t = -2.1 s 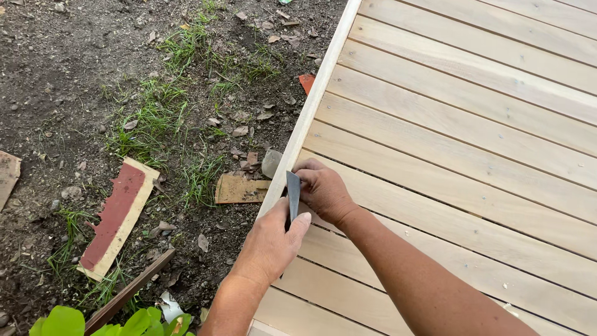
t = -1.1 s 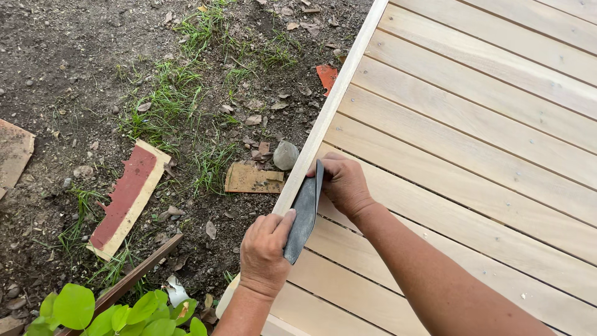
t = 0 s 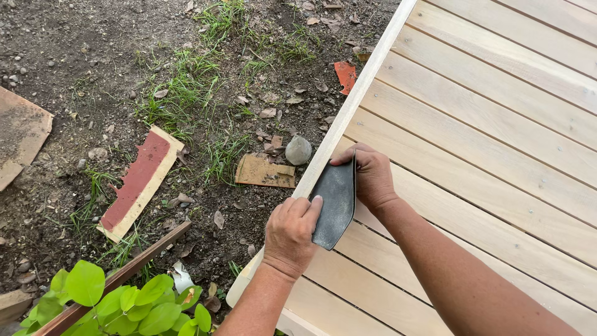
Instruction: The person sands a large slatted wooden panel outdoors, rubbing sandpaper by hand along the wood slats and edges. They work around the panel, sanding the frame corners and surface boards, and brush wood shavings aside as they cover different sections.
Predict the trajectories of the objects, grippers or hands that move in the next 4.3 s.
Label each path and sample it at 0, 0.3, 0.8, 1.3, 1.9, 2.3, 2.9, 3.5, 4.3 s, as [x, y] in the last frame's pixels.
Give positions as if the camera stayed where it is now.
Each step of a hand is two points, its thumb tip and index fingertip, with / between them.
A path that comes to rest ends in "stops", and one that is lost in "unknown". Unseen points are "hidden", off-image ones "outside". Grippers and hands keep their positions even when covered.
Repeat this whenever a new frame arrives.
dark gray sandpaper sheet: [335, 203] [321, 220] [332, 203] [332, 213] [335, 228] [336, 234] [344, 220] [341, 227] [344, 229]
left hand: [316, 219]/[318, 197] [306, 242]/[307, 217] [312, 221]/[315, 201] [315, 237]/[312, 210] [308, 245]/[316, 221] [308, 245]/[315, 223] [316, 233]/[328, 202] [310, 237]/[323, 206] [315, 236]/[326, 206]
right hand: [341, 168]/[334, 165] [333, 184]/[326, 181] [340, 167]/[333, 169] [337, 170]/[332, 173] [343, 174]/[334, 164] [333, 186]/[329, 174] [332, 173]/[342, 171] stops

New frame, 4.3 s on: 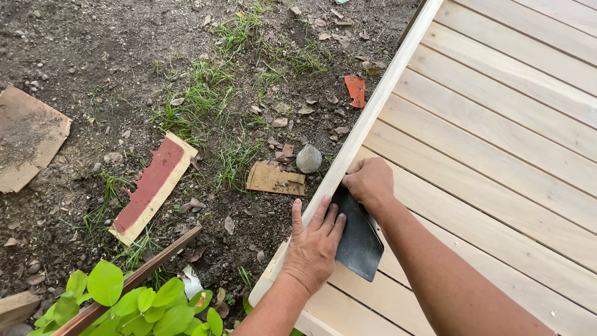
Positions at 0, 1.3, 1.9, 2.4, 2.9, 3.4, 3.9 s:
dark gray sandpaper sheet: [356, 236] [344, 259] [355, 236] [356, 243] [350, 251] [346, 256] [358, 232]
left hand: [329, 242]/[340, 213] [316, 264]/[326, 235] [330, 242]/[338, 214] [330, 251]/[337, 223] [324, 258]/[334, 227] [320, 263]/[331, 234] [333, 238]/[342, 209]
right hand: [341, 180]/[352, 182] [335, 200]/[337, 203] [340, 181]/[350, 184] [339, 189]/[348, 190] [336, 194]/[342, 196] [335, 200]/[339, 201] [346, 177]/[352, 178]

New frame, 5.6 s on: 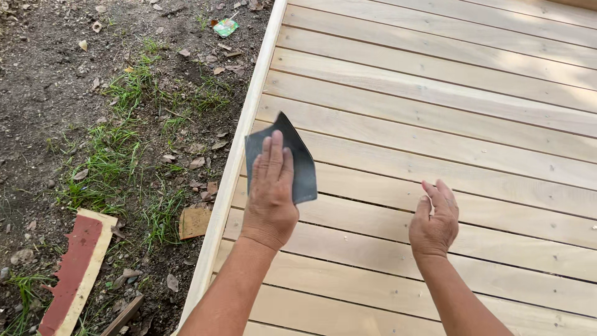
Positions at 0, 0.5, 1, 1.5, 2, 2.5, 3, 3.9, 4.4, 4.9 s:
dark gray sandpaper sheet: [282, 161] [358, 223] [313, 220] [303, 227] [323, 248] [415, 289] [427, 292] [318, 277] [403, 269] [303, 222]
left hand: [280, 188]/[285, 151] [361, 248]/[371, 210] [342, 253]/[327, 208] [334, 245]/[311, 211] [342, 275]/[338, 236] [423, 321]/[425, 277] [450, 320]/[439, 277] [348, 273]/[330, 251] [420, 295]/[420, 258] [326, 238]/[320, 215]
right hand: [425, 197]/[427, 183] [406, 232]/[426, 206] [396, 233]/[416, 208] [424, 242]/[436, 214] [487, 248]/[505, 224] [489, 253]/[503, 228] [490, 264]/[502, 238] [485, 265]/[497, 238] [493, 259]/[504, 233] [378, 321]/[359, 307]

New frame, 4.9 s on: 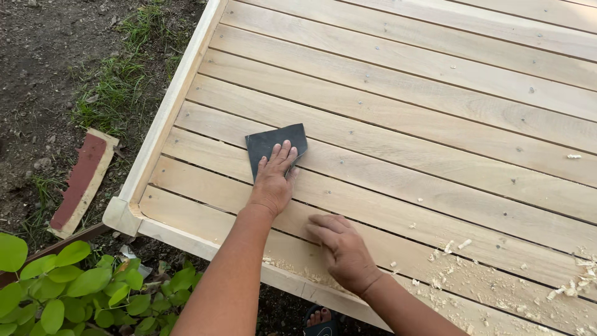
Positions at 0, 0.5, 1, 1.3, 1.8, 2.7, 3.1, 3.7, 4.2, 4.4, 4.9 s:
dark gray sandpaper sheet: [276, 152] [279, 153] [267, 174] [270, 194] [473, 271] [330, 176] [458, 243] [444, 255] [324, 217] [396, 234] [302, 204]
pile of wood shavings: [476, 283] [457, 290] [516, 302] [543, 304] [585, 294] [576, 300] stops
left hand: [296, 169]/[295, 148] [300, 172]/[298, 149] [295, 195]/[287, 166] [301, 211]/[285, 182] [466, 297]/[490, 259] [362, 185]/[353, 158] [466, 280]/[481, 244] [450, 298]/[469, 257] [350, 234]/[337, 198] [406, 270]/[412, 228] [327, 229]/[318, 188]
right hand: [328, 243]/[311, 228] [259, 270]/[256, 254] [333, 297]/[326, 288] [407, 321]/[397, 315] [503, 288]/[526, 268] [519, 285]/[542, 259] [519, 285]/[540, 259] [528, 284]/[547, 258] [544, 273]/[574, 254] [476, 235]/[494, 213] [367, 202]/[373, 173]

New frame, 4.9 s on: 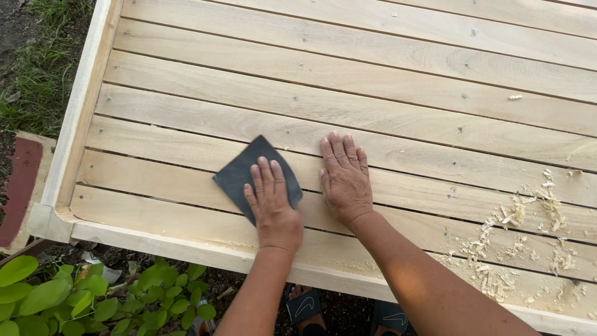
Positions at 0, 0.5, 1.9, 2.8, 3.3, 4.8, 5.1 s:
dark gray sandpaper sheet: [257, 180] [155, 171] [262, 174] [158, 228] [213, 234] [160, 229] [257, 248]
left hand: [287, 202]/[271, 161] [203, 167]/[164, 145] [291, 191]/[263, 154] [206, 216]/[155, 207] [253, 232]/[206, 218] [209, 211]/[147, 211] [297, 241]/[241, 222]
right hand: [323, 169]/[325, 139] [328, 165]/[330, 134] [326, 166]/[330, 134] [319, 153]/[327, 120] [320, 150]/[328, 117] [224, 181]/[210, 148] [227, 170]/[209, 147]

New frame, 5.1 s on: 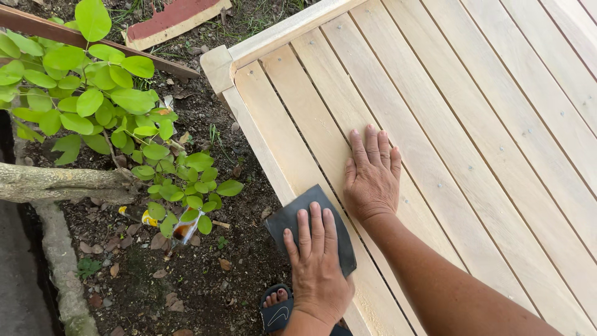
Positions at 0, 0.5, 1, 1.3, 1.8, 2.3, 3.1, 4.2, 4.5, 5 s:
dark gray sandpaper sheet: [311, 233] [313, 232] [282, 177] [295, 198] [273, 180] [297, 210] [267, 145] [334, 267] [273, 156] [311, 216]
left hand: [342, 261]/[321, 204] [345, 260]/[317, 207] [318, 197]/[281, 155] [328, 223]/[297, 178] [301, 199]/[283, 158] [321, 225]/[302, 181] [295, 159]/[273, 120] [372, 307]/[340, 248] [313, 176]/[280, 138] [337, 234]/[303, 203]
right hand: [349, 158]/[354, 129] [350, 160]/[356, 130] [349, 162]/[356, 132] [350, 162]/[356, 133] [351, 162]/[357, 132] [352, 164]/[357, 135] [353, 161]/[358, 132] [353, 151]/[356, 125] [357, 149]/[360, 122] [360, 148]/[362, 121]

